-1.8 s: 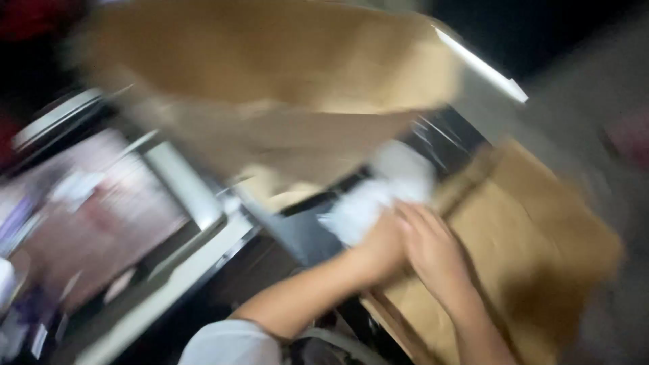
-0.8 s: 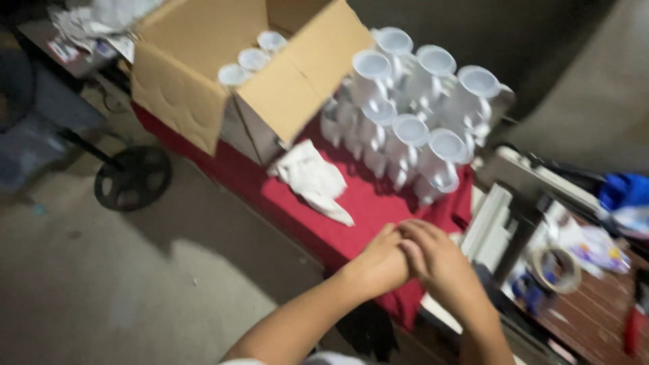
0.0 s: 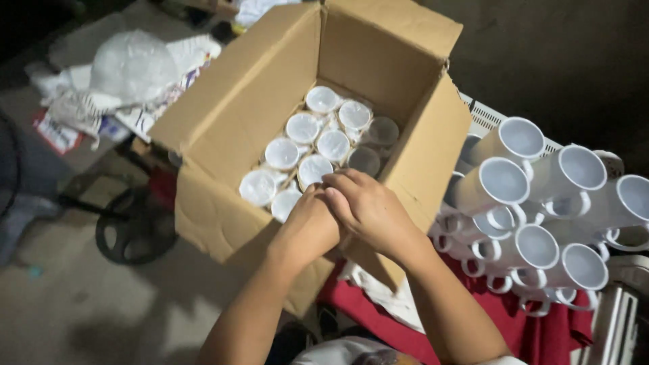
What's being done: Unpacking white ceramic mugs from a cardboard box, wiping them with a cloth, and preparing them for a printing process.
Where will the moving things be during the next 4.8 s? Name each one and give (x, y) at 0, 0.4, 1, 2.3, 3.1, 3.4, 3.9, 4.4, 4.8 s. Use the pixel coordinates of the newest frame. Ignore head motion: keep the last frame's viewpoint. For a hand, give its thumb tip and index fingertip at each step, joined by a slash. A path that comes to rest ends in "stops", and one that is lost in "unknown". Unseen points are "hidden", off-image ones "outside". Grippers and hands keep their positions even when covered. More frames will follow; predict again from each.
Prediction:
white ceramic mug: (382, 132) (382, 132) (382, 132) (386, 147) (376, 141) (360, 97) (325, 80) (328, 77) (342, 107)
clear plastic mug bag: (382, 134) (382, 134) (382, 134) (385, 148) (376, 142) (357, 100) (323, 88) (330, 88) (345, 116)
left hand: (345, 210)/(347, 200) (318, 137)/(316, 127) (326, 143)/(330, 136) (327, 140)/(327, 128) (336, 133)/(333, 117) (325, 82)/(331, 98) (299, 66)/(335, 77) (287, 56)/(334, 66) (308, 71)/(345, 88)
right hand: (329, 191)/(326, 179) (310, 99)/(318, 108) (343, 134)/(351, 136) (371, 154)/(368, 153) (385, 117)/(389, 112) (376, 66)/(384, 72) (357, 64)/(352, 65) (371, 91)/(366, 88) (374, 94)/(378, 99)

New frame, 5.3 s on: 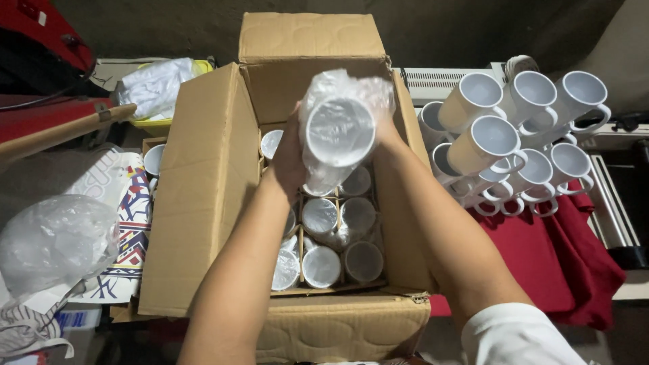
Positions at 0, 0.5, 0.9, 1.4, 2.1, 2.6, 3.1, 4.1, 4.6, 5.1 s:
white ceramic mug: (338, 134) (308, 106) (293, 129) (330, 106) (343, 92) (418, 133) (445, 170) (274, 71) stops
clear plastic mug bag: (343, 124) (301, 108) (273, 135) (271, 145) (305, 164) stops
white wiping cloth: hidden hidden hidden hidden hidden (478, 243) (446, 248) (347, 74) (344, 87) (348, 100)
left hand: (300, 104)/(336, 106) (256, 103)/(287, 96) (244, 142)/(252, 143) (247, 159)/(255, 156) (348, 141)/(337, 137) (374, 156)/(375, 186) (417, 196)/(404, 223) (275, 110)/(265, 104) (286, 115)/(273, 110) (285, 115)/(269, 113)
right hand: (368, 78)/(365, 81) (330, 107)/(325, 96) (323, 114)/(324, 108) (356, 91)/(350, 94) (370, 91)/(362, 99) (489, 166)/(472, 165) (428, 252)/(435, 243) (376, 63)/(363, 45) (355, 47)/(360, 39) (369, 49)/(372, 52)

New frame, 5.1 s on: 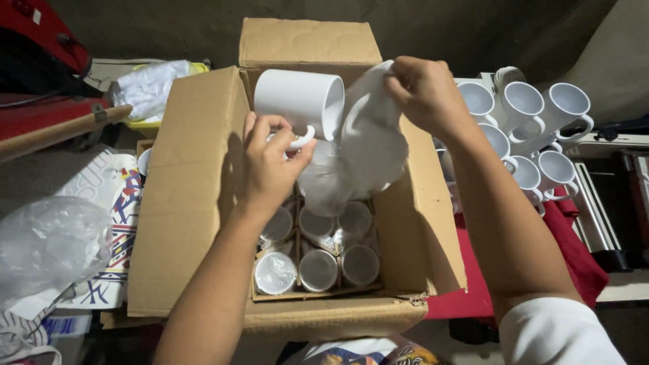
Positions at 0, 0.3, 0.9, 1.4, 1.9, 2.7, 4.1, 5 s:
white ceramic mug: (299, 103) (300, 106) (318, 103) (317, 115) (304, 97) (299, 117) (556, 154) (546, 197)
white wiping cloth: (373, 132) (362, 135) (377, 126) (350, 184) (320, 193) (329, 196) (573, 234) (553, 252)
left hand: (310, 144)/(296, 142) (312, 149)/(297, 151) (333, 162)/(307, 167) (280, 120)/(280, 119) (257, 108)/(262, 91) (264, 116)/(300, 110) (571, 156)/(534, 154) (561, 192)/(528, 177)
right hand: (389, 80)/(391, 82) (369, 83)/(364, 97) (333, 151)/(321, 126) (326, 160)/(311, 142) (310, 121)/(303, 111) (313, 142)/(307, 143) (621, 212)/(560, 176) (566, 218)/(514, 197)

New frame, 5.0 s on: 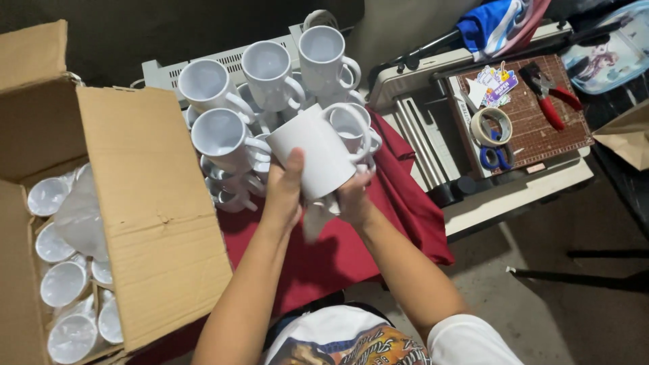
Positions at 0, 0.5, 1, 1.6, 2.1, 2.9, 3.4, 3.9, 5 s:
white ceramic mug: (312, 153) (325, 158) (330, 164) (320, 170) (274, 158) (303, 195) (283, 199) (288, 186) (295, 192)
white wiping cloth: (320, 211) (372, 191) (378, 191) (337, 242) (358, 192) (340, 200) (330, 216) (333, 211) (335, 199)
left hand: (294, 152)/(300, 133) (299, 163)/(291, 133) (296, 182)/(273, 161) (296, 176)/(305, 155) (281, 168)/(247, 149) (313, 204)/(285, 164) (305, 212)/(257, 166) (310, 200)/(269, 162) (286, 207)/(289, 166)
right hand: (322, 173)/(307, 155) (328, 219)/(308, 167) (322, 226)/(309, 174) (333, 201)/(317, 174) (387, 188)/(370, 145) (341, 155)/(328, 136) (331, 154)/(325, 154) (344, 164)/(334, 161) (342, 163)/(325, 153)

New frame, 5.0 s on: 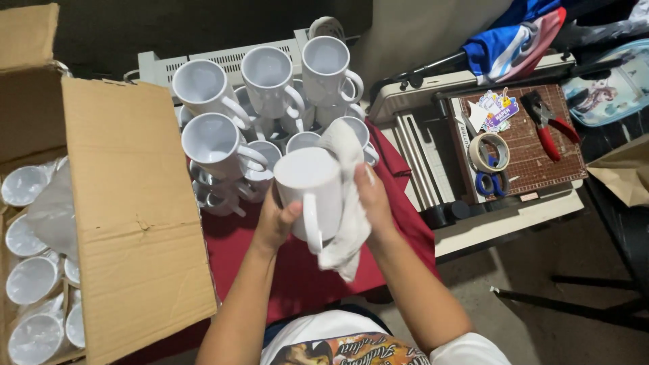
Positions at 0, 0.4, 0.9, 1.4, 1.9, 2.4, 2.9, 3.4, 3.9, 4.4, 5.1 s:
white ceramic mug: (308, 193) (330, 174) (324, 201) (325, 185) (309, 176) (331, 232) (315, 227) (318, 222) (325, 218) stops
white wiping cloth: (348, 203) (344, 225) (362, 221) (356, 207) (354, 221) (371, 216) (380, 227) stops
left hand: (297, 207)/(302, 163) (282, 199)/(292, 159) (286, 181)/(311, 177) (311, 198)/(320, 197) (277, 182)/(297, 180) (298, 233)/(306, 240) (287, 235)/(299, 239) (277, 226)/(293, 241) (345, 219)/(330, 201) (509, 192)/(516, 176) (516, 173)/(519, 163)
right hand: (358, 166)/(340, 153) (363, 157)/(338, 153) (354, 155)/(325, 154) (357, 150)/(341, 154) (369, 181)/(353, 183) (354, 211)/(357, 197) (320, 207)/(321, 205) (325, 207)/(330, 211) (354, 208)/(354, 205) (531, 183)/(538, 181) (535, 166)/(545, 153)

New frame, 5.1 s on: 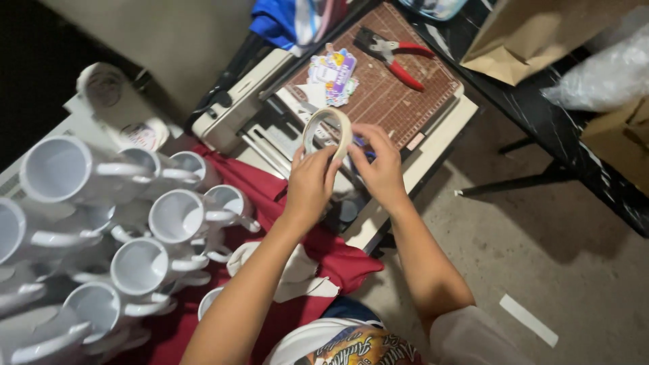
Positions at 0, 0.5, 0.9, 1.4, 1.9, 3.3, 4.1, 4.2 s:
roll of masking tape: (328, 137) (229, 189) (184, 250) (209, 269) (230, 277) (220, 285) (174, 314) (169, 316)
blue-handled scissors: (357, 145) (357, 145) (357, 145) (357, 145) (357, 145) (277, 211) (202, 268) (229, 248)
left hand: (340, 164)/(337, 152) (246, 229)/(233, 216) (197, 295)/(139, 289) (192, 320)/(168, 286) (213, 312)/(200, 288) (165, 317)/(161, 280) (115, 353)/(111, 321) (106, 359)/(98, 324)
right hand: (352, 146)/(354, 126) (251, 210)/(246, 188) (188, 270)/(183, 267) (176, 316)/(180, 299) (188, 299)/(195, 287) (243, 238)/(244, 202) (230, 342)/(205, 277) (254, 324)/(244, 258)

